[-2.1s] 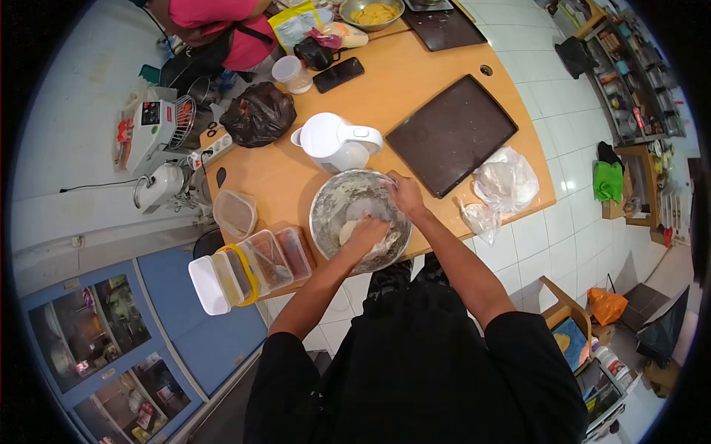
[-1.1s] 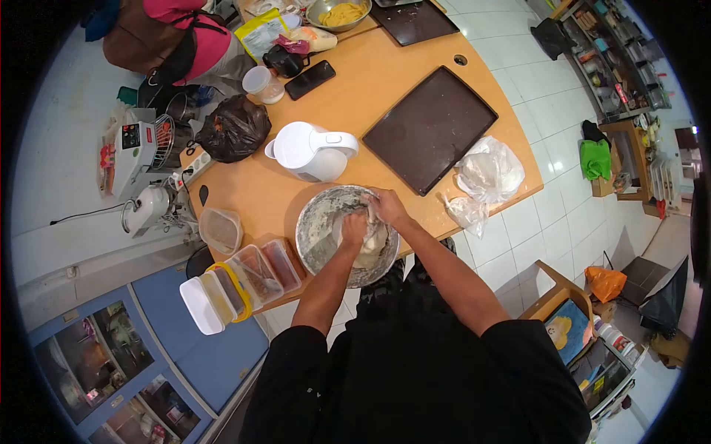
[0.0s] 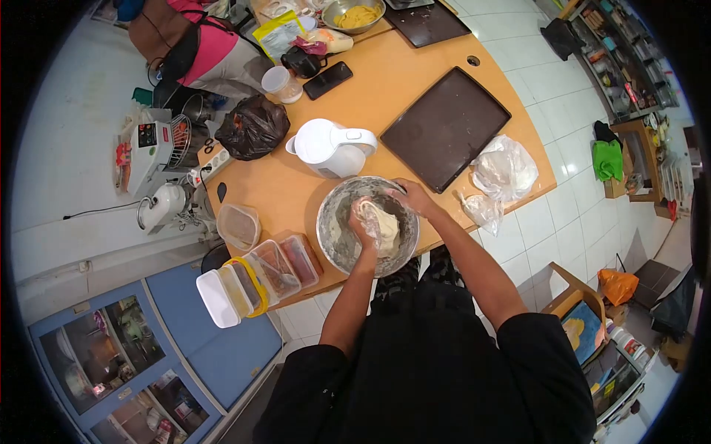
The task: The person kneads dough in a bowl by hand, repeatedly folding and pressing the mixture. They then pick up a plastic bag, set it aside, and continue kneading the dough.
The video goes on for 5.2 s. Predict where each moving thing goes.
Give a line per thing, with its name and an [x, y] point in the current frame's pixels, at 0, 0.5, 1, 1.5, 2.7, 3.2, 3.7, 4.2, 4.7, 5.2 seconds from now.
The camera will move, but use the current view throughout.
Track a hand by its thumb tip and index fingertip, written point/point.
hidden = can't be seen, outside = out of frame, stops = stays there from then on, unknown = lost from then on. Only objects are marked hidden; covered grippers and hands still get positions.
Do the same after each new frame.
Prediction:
metal mixing bowl: [368, 226] [372, 225] [384, 227] [382, 227] [376, 227] [377, 231] stops
lump of pale dough: [380, 228] [389, 228] [397, 230] [396, 237] [393, 242] [393, 244] [386, 230] [388, 226] [395, 246] [385, 246]
left hand: [372, 206]/[369, 200] [396, 215]/[382, 202] [374, 217]/[381, 206] [392, 230]/[387, 207] [402, 254]/[403, 237] [395, 233]/[392, 221] [389, 212]/[387, 208] [384, 213]/[385, 206] [390, 251]/[383, 245] [409, 240]/[408, 229]
right hand: [391, 188]/[390, 184] [412, 199]/[409, 191] [421, 200]/[418, 193] [420, 200]/[418, 192] [414, 202]/[415, 200] stops

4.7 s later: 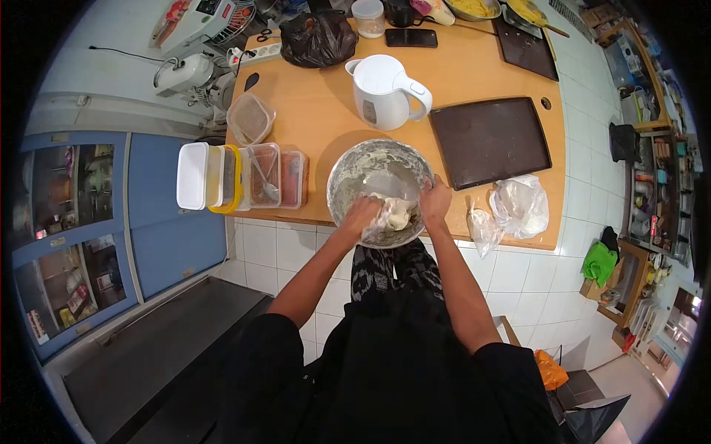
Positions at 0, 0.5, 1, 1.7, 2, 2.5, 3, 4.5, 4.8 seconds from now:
lump of pale dough: [391, 213] [381, 208] [386, 194] [389, 202] [394, 207] [387, 211] [389, 195] [396, 209] [394, 217]
left hand: [385, 215]/[380, 206] [407, 215]/[411, 204] [399, 171]/[393, 165] [400, 190]/[403, 192] [388, 212]/[393, 204] [399, 210]/[402, 198] [407, 178]/[405, 180] [387, 192]/[387, 180] [401, 218]/[408, 213]

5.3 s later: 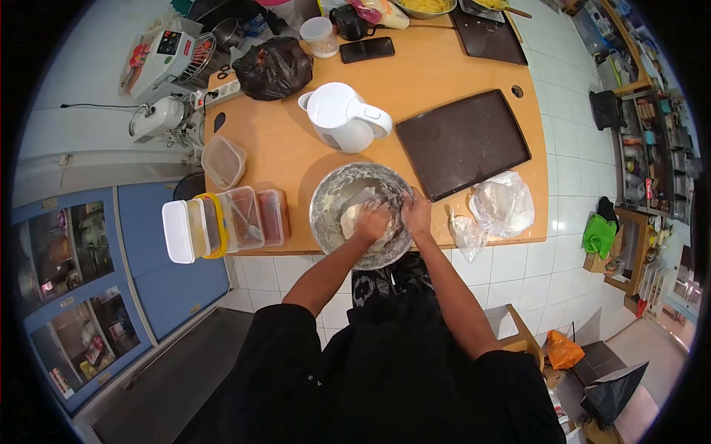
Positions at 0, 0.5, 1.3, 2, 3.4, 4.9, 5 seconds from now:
lump of pale dough: [364, 222] [369, 208] [359, 224] [366, 236] [368, 212] [365, 235] [366, 231]
left hand: [390, 220]/[389, 213] [348, 180]/[354, 176] [384, 207]/[381, 196] [362, 223]/[357, 208] [363, 184]/[367, 182] [359, 247]/[359, 219] [359, 234]/[354, 216]

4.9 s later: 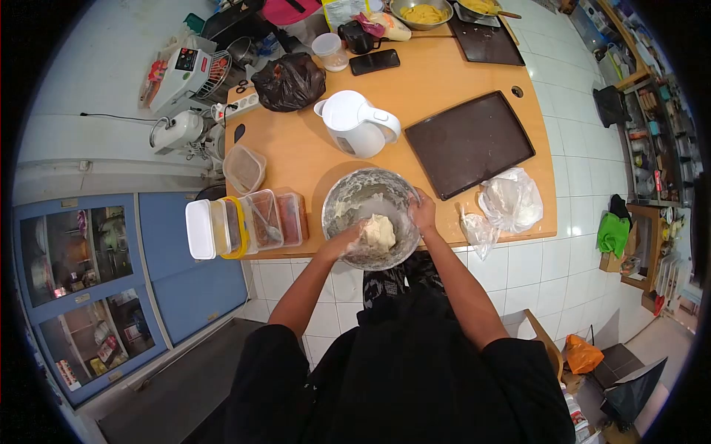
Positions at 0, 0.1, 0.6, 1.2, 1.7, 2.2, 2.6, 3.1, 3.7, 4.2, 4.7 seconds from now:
metal mixing bowl: [372, 219] [371, 220] [372, 225] [366, 222] [371, 218] [379, 218] [379, 218] [380, 217] [379, 218] [379, 220] [383, 209]
lump of pale dough: [379, 232] [380, 231] [390, 228] [385, 220] [388, 220] [394, 231] [397, 237] [393, 217] [391, 228] [390, 241] [388, 226]
left hand: [373, 243]/[373, 217] [374, 234]/[369, 217] [386, 229]/[386, 217] [384, 198]/[381, 194] [376, 201]/[387, 196] [386, 224]/[379, 205] [402, 228]/[408, 216] [399, 192]/[397, 193] [389, 218]/[389, 206] [382, 254]/[389, 245] [375, 225]/[374, 216]
right hand: [410, 194]/[409, 188] [408, 195]/[407, 189] [408, 198]/[407, 196] [406, 199]/[401, 197] [414, 199]/[414, 196] [421, 199]/[421, 196] [420, 196]/[421, 194] [421, 197]/[422, 196] [421, 197]/[423, 198] [418, 194]/[420, 195] [426, 194]/[427, 193]

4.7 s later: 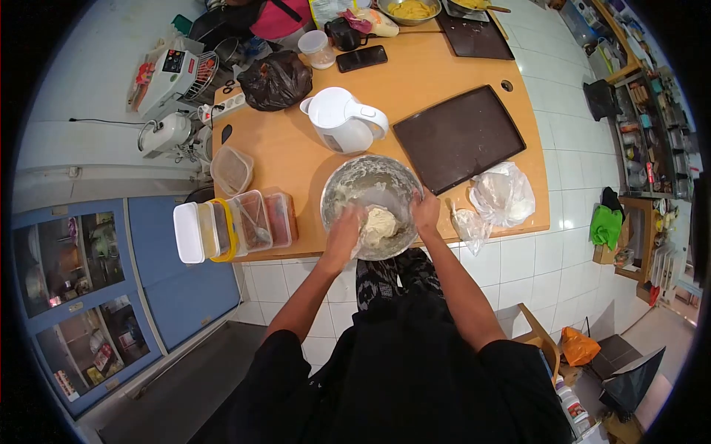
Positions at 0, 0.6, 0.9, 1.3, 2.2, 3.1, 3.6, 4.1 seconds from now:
left hand: [365, 223]/[364, 214] [372, 205]/[364, 207] [384, 214]/[389, 210] [395, 231]/[397, 224] [378, 239]/[387, 220] [387, 236]/[391, 226] [367, 187]/[370, 187] [380, 224]/[384, 216]

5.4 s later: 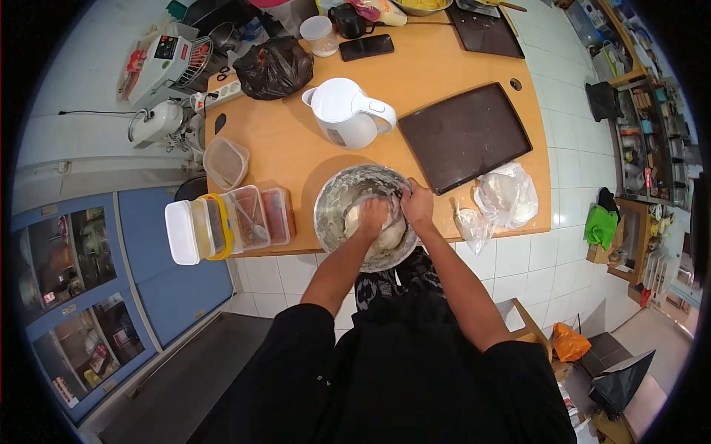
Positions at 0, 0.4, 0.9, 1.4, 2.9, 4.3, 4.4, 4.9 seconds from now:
lump of pale dough: [377, 224] [374, 214] [375, 236] [367, 244] [358, 224] [377, 224] [380, 220] [372, 212]
left hand: [385, 204]/[381, 204] [366, 185]/[377, 190] [357, 233]/[355, 232] [369, 256]/[387, 241] [337, 219]/[336, 213] [366, 230]/[385, 215] [370, 226]/[387, 211] [371, 198]/[368, 193]

